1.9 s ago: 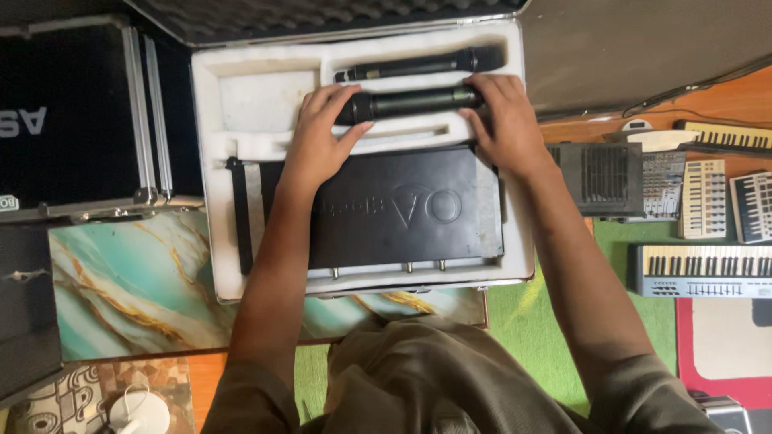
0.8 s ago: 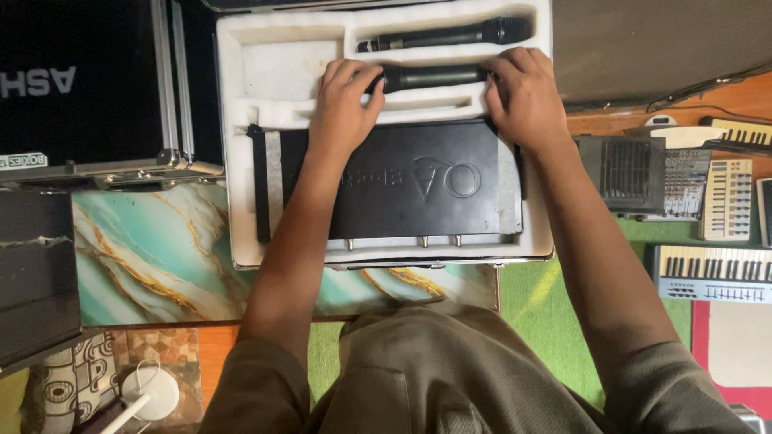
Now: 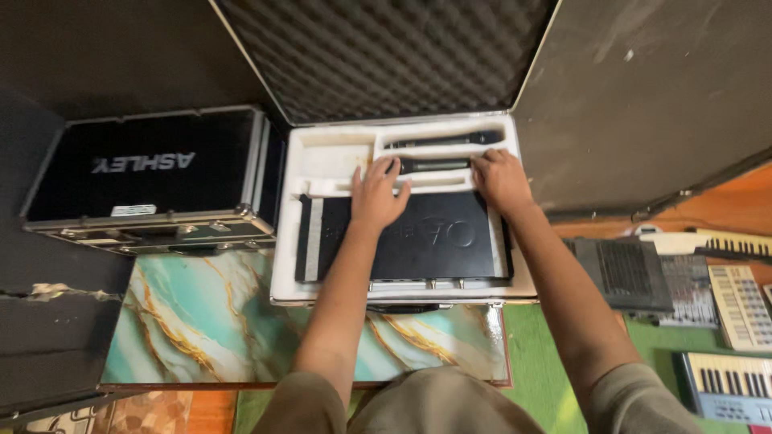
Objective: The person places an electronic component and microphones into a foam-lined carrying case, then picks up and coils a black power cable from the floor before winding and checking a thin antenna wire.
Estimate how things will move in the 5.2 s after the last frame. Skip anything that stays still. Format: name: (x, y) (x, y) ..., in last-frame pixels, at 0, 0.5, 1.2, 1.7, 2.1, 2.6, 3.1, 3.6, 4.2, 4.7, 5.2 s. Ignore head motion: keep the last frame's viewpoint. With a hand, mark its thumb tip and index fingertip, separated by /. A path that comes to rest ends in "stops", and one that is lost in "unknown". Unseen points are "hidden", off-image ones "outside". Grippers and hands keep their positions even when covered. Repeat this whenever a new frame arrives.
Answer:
black wireless microphone: (437, 165) (422, 190) (422, 190) (422, 190) (422, 190) (422, 190) hidden hidden hidden hidden hidden
left hand: (408, 181)/(398, 162) (390, 237)/(376, 203) (359, 281)/(348, 249) (338, 323)/(327, 279) (327, 360)/(340, 326) (387, 405)/(400, 397) outside outside outside outside outside
right hand: (472, 171)/(474, 161) (462, 231)/(474, 198) (453, 275)/(462, 244) (449, 332)/(475, 297) outside/(498, 415) outside outside outside outside outside outside

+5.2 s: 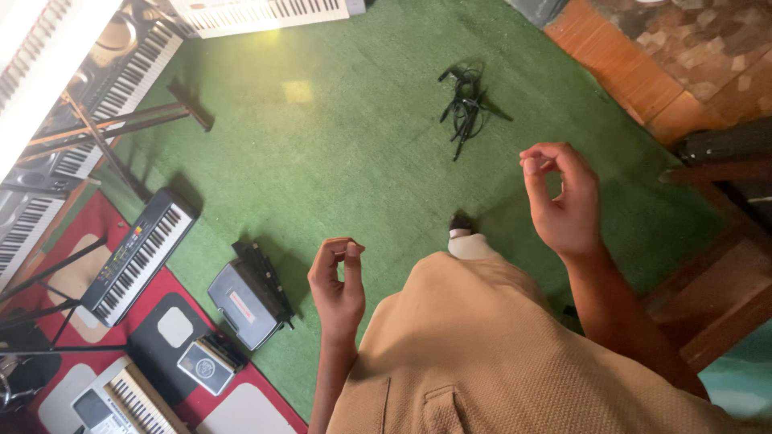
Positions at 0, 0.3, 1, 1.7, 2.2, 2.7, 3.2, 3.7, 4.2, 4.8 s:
left hand: (353, 245)/(355, 251) (358, 201)/(357, 213) (382, 101)/(382, 72) (402, 71)/(409, 42) (406, 81)/(411, 42) (411, 89)/(418, 41) (422, 85)/(430, 45) (462, 49)/(467, 17) (477, 26)/(485, 1) (471, 30)/outside
right hand: (528, 162)/(527, 158) (531, 131)/(530, 128) (535, 102)/(541, 89) (516, 113)/(538, 91) (508, 109)/(529, 85) (496, 128)/(525, 98) (477, 132)/(509, 109) (488, 78)/(513, 57) (503, 51)/(529, 39) (487, 57)/(516, 39)

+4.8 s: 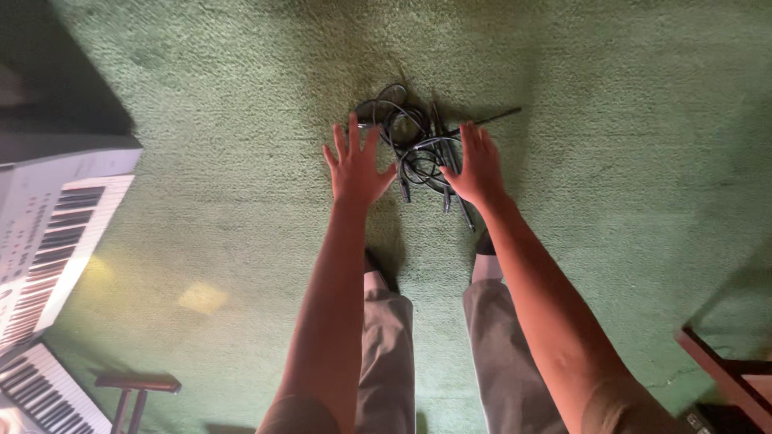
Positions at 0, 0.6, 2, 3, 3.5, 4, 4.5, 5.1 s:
coiled black cable bundle: (411, 145) (409, 153) outside hidden hidden hidden hidden hidden
left hand: (395, 165)/(375, 123) (408, 165)/(368, 122) (471, 421)/(467, 388) unknown
right hand: (441, 166)/(464, 120) (427, 187)/(446, 173) (498, 420)/(487, 396) unknown

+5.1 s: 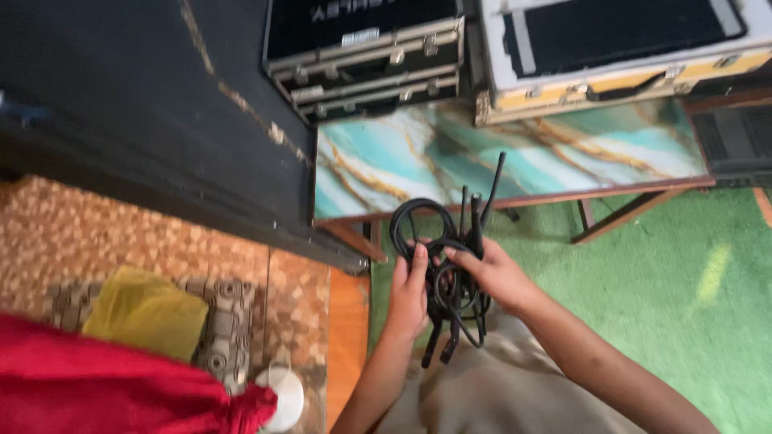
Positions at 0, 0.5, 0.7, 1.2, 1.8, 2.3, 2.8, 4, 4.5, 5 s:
coiled black cable bundle: (439, 265) (440, 196) (450, 179) (450, 167) (447, 188) (442, 181) stops
left hand: (417, 248)/(427, 241) (423, 177)/(431, 175) (433, 160)/(440, 159) (437, 142)/(442, 145) (444, 165)/(445, 172) (439, 173)/(427, 174) (430, 193)/(418, 180) (441, 214)/(436, 218) (448, 219)/(447, 225) (454, 213)/(447, 208)
right hand: (450, 249)/(442, 251) (451, 177)/(445, 184) (460, 162)/(453, 169) (458, 143)/(458, 153) (458, 174)/(460, 183) (458, 174)/(468, 179) (479, 189)/(482, 192) (471, 200)/(474, 200) (471, 205)/(470, 205) (482, 202)/(480, 204)

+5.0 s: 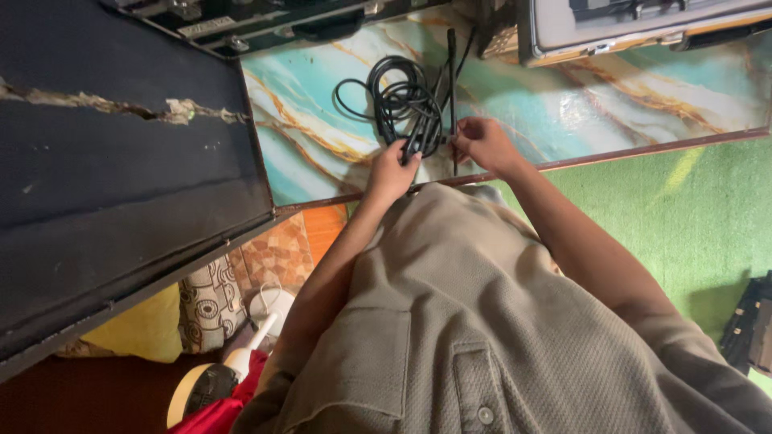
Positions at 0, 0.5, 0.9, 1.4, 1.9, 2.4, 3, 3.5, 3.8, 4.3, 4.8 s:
coiled black cable bundle: (401, 106) (383, 85) stops
thin black antenna: (454, 102) (448, 97) (425, 112) (510, 84) (572, 90) (605, 58) (649, 0) outside outside outside outside
left hand: (420, 153)/(409, 142) (404, 117)/(402, 98) (409, 88)/(408, 60) (418, 76)/(415, 62) (457, 94)/(458, 73) (486, 53)/(490, 41) (530, 0)/outside outside outside outside outside
right hand: (455, 137)/(453, 137) (468, 148)/(458, 140) (477, 161)/(462, 152) (643, 84)/(626, 78) (709, 82)/(707, 64) (747, 69)/(749, 67) outside outside outside outside outside

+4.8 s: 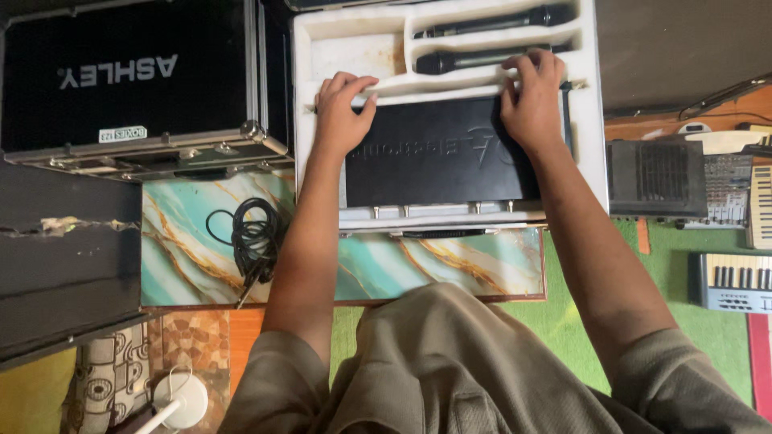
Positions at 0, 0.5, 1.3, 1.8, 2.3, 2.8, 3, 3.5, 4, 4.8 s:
coiled black cable bundle: (253, 239) (253, 239) (253, 239) (253, 239) (253, 239) (249, 211) (254, 209) (255, 213) (206, 230) (184, 261)
thin black antenna: hidden hidden hidden hidden (188, 288) (254, 240) (259, 236) (262, 236) (182, 279) (114, 285)
left hand: (374, 96)/(376, 83) (376, 92)/(368, 90) (252, 289)/(219, 272) (159, 339)/(132, 329) (192, 308)/(174, 298) (262, 264)/(254, 252) (262, 261)/(259, 249) (255, 267)/(253, 255) (161, 299)/(157, 291) (70, 310)/(58, 298)
right hand: (510, 84)/(506, 66) (502, 86)/(505, 71) (372, 230)/(365, 208) (250, 281)/(238, 268) (243, 274)/(229, 265) (273, 244)/(264, 239) (279, 240)/(269, 234) (284, 239)/(276, 234) (207, 274)/(198, 264) (207, 244)/(199, 236)

